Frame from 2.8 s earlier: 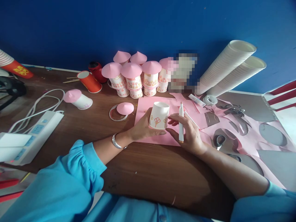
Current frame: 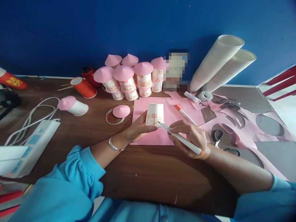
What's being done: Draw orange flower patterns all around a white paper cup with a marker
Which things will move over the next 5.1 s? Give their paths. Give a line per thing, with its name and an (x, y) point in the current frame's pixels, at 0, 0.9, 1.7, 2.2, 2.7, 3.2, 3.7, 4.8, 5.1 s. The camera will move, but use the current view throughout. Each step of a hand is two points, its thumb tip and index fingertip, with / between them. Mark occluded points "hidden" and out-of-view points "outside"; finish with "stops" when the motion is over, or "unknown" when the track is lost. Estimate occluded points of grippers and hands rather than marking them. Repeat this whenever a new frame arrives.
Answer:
white paper cup with flower drawings: (155, 115) (156, 116) (156, 116) (151, 109) (152, 110) (155, 115) stops
white marker with orange end: (181, 139) (178, 140) (179, 140) (183, 133) (184, 133) (183, 130) (181, 139) (179, 137) (179, 137)
left hand: (159, 129)/(159, 116) (162, 130)/(158, 114) (161, 129)/(158, 115) (145, 117)/(157, 114) (144, 118)/(158, 114) (161, 130)/(156, 111) stops
right hand: (171, 136)/(169, 133) (169, 135)/(169, 136) (170, 134)/(169, 135) (174, 131)/(172, 126) (174, 132)/(171, 126) (175, 137)/(170, 119) (171, 135)/(166, 130) stops

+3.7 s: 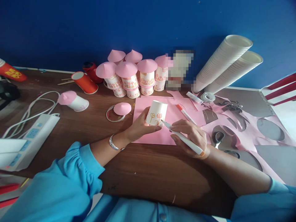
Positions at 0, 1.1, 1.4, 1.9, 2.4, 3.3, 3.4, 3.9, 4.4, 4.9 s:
white marker with orange end: (184, 139) (181, 137) (181, 137) (181, 138) (182, 138) (181, 138) (181, 138) (186, 129) (182, 115) (178, 118)
left hand: (163, 128)/(159, 110) (164, 128)/(159, 111) (164, 127)/(158, 111) (164, 127)/(159, 111) (164, 128)/(159, 111) (164, 129)/(159, 111) (164, 129)/(159, 110) (161, 126)/(159, 110) (157, 127)/(165, 117) (162, 133)/(164, 114)
right hand: (173, 134)/(169, 130) (171, 134)/(168, 131) (171, 133)/(168, 129) (170, 134)/(168, 131) (171, 134)/(167, 131) (170, 135)/(167, 132) (170, 134)/(168, 132) (175, 131)/(173, 122) (164, 128)/(175, 107) (162, 131)/(170, 111)

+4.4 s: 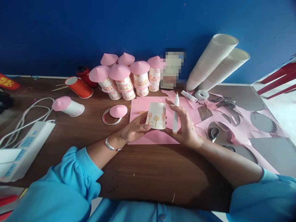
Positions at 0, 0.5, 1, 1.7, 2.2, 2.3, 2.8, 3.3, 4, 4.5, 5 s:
white paper cup with flower drawings: (156, 116) (155, 118) (156, 117) (158, 117) (156, 118) (153, 116) (153, 116) (153, 115) (151, 112) (153, 115) (152, 115)
white marker with orange end: (176, 114) (172, 118) (174, 115) (175, 114) (174, 115) (174, 115) (172, 125) (174, 119) (182, 125) (176, 120) (182, 120)
left hand: (152, 127)/(160, 117) (157, 133)/(159, 115) (155, 131)/(155, 111) (155, 128)/(162, 115) (155, 127)/(159, 117) (155, 125)/(156, 114) (161, 130)/(157, 113) (163, 131)/(149, 108) (161, 126)/(145, 107) (162, 131)/(148, 109) (158, 130)/(154, 112)
right hand: (160, 128)/(168, 107) (158, 131)/(163, 111) (160, 127)/(166, 107) (159, 130)/(167, 105) (163, 125)/(166, 107) (162, 126)/(165, 109) (162, 128)/(162, 122) (162, 127)/(165, 115) (173, 128)/(171, 116) (168, 123)/(164, 114) (173, 127)/(171, 111)

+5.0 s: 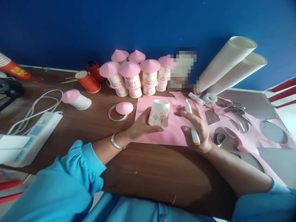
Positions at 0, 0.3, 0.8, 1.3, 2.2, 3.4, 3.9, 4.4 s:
white marker with orange end: (192, 122) (192, 137) (187, 139) (188, 138) (186, 137) (187, 139) (186, 138) (185, 137)
left hand: (165, 130)/(161, 112) (160, 124)/(162, 117) (163, 127)/(163, 118) (163, 131)/(162, 119) (164, 129)/(163, 121) (164, 129)/(162, 117) (164, 129)/(162, 118) (166, 131)/(162, 116)
right hand: (181, 128)/(181, 112) (179, 134)/(173, 130) (174, 136)/(171, 134) (175, 135)/(172, 133) (173, 134)/(171, 133) (174, 134)/(172, 133) (174, 133)/(172, 132) (172, 134)/(169, 132)

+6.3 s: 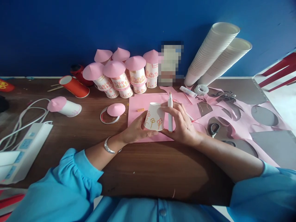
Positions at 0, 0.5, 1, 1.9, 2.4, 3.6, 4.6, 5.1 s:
white paper cup with flower drawings: (154, 117) (149, 111) (149, 111) (149, 111) (148, 111) (152, 114) (154, 116) (154, 116)
white marker with orange end: (170, 112) (183, 137) (179, 135) (178, 132) (179, 137) (175, 137) (176, 112) (175, 115)
left hand: (159, 134)/(158, 115) (153, 125)/(156, 112) (154, 126)/(155, 113) (154, 126)/(155, 112) (154, 126)/(154, 112) (158, 130)/(155, 112) (150, 131)/(160, 116) (154, 130)/(159, 114)
right hand: (156, 129)/(160, 108) (171, 134)/(159, 124) (165, 132)/(163, 131) (165, 129)/(164, 128) (165, 133)/(164, 133) (163, 135)/(161, 134) (158, 126)/(165, 108) (158, 129)/(164, 108)

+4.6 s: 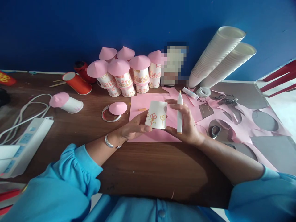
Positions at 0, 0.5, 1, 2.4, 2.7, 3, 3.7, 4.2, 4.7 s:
left hand: (153, 130)/(162, 116) (157, 130)/(161, 114) (156, 131)/(163, 115) (154, 132)/(161, 113) (157, 135)/(160, 110) (154, 128)/(161, 114) (155, 128)/(161, 115) (153, 128)/(162, 117) (151, 128)/(160, 116)
right hand: (160, 126)/(168, 108) (160, 128)/(168, 108) (160, 129)/(168, 106) (159, 128)/(167, 105) (161, 125)/(167, 105) (161, 128)/(168, 102) (160, 128)/(169, 103) (161, 129)/(169, 101) (160, 129)/(171, 100)

